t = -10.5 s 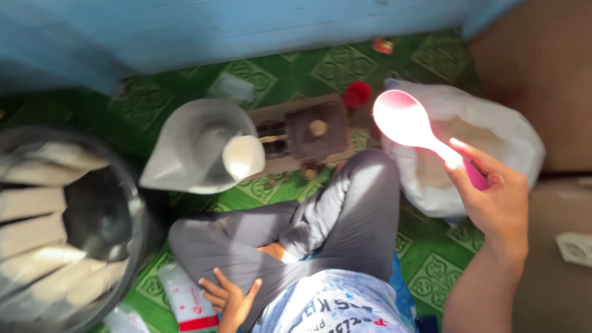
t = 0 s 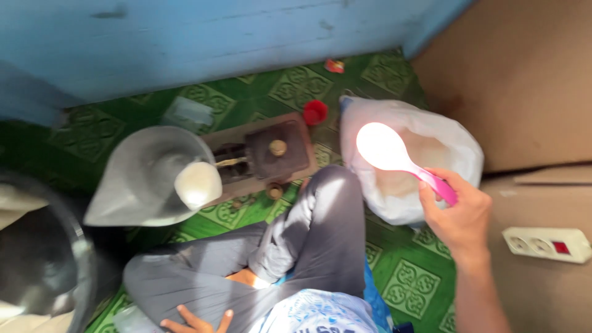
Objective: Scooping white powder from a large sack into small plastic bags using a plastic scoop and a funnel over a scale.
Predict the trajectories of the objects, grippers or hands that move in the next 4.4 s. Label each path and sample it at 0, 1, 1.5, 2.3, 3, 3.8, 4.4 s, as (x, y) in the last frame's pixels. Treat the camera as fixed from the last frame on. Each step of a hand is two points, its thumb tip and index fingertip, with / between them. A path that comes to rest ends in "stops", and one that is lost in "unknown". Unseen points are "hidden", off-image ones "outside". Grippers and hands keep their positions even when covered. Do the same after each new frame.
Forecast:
pink plastic scoop: (400, 160) (178, 211) (162, 208) (163, 208) (163, 207) (155, 217) (181, 213)
right hand: (426, 186)/(433, 171) (207, 217)/(204, 200) (182, 215)/(183, 196) (181, 216)/(187, 198) (184, 217)/(186, 199) (174, 224)/(173, 215) (208, 224)/(207, 206)

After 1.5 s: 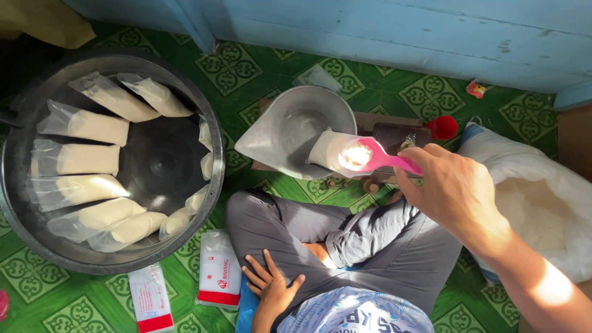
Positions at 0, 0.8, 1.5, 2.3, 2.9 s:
pink plastic scoop: (379, 158) (371, 158) (373, 157) (375, 163) (421, 170)
right hand: (401, 172)/(406, 156) (391, 172)/(399, 158) (394, 174)/(401, 159) (393, 177)/(394, 168) (448, 190)/(454, 174)

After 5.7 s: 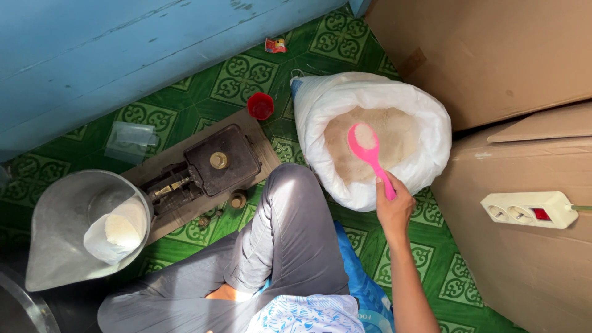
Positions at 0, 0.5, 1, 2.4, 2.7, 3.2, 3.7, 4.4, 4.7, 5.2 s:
pink plastic scoop: (371, 155) (368, 156) (295, 191) (25, 325) (34, 317) (36, 307) (39, 314) (20, 329) stops
right hand: (379, 180)/(381, 172) (381, 180)/(384, 170) (336, 216)/(331, 196) (45, 328)/(36, 308) (45, 324)/(57, 296) (48, 313)/(58, 289) (53, 320)/(51, 299) outside/(33, 322) stops

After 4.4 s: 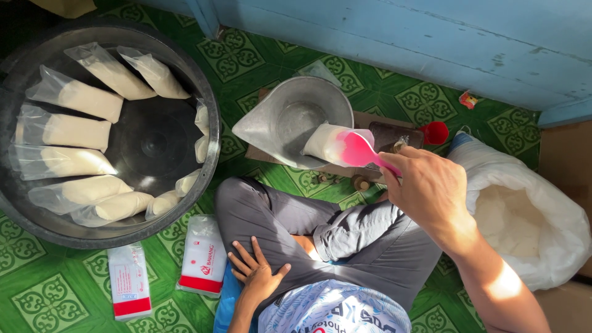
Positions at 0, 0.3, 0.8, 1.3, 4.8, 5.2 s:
pink plastic scoop: (366, 154) (369, 154) (382, 154) (458, 170) outside (511, 187)
right hand: (388, 169)/(382, 156) (390, 168)/(386, 156) (405, 171)/(403, 156) (492, 191)/(494, 176) outside (555, 225)/(561, 202)

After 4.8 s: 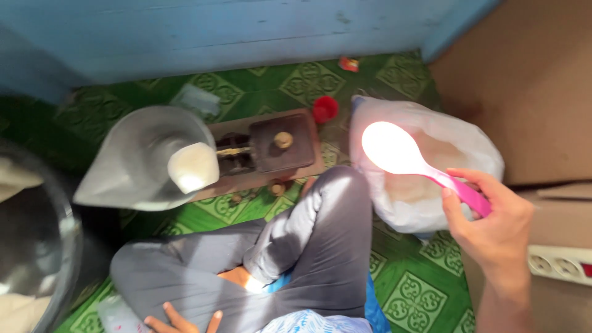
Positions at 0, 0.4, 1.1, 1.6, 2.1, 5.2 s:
pink plastic scoop: (416, 163) (278, 178) (160, 181) (144, 182) (137, 187) (423, 183)
right hand: (448, 194)/(454, 172) (322, 204)/(317, 177) (184, 187)/(182, 171) (161, 189)/(161, 171) (157, 195)/(157, 178) (430, 207)/(433, 201)

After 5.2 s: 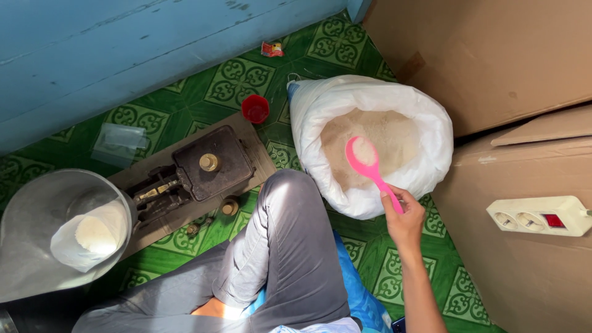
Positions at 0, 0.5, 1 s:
pink plastic scoop: (372, 171) (369, 167) (291, 210)
right hand: (384, 196)/(387, 187) (384, 192)/(388, 181) (330, 233)/(328, 212)

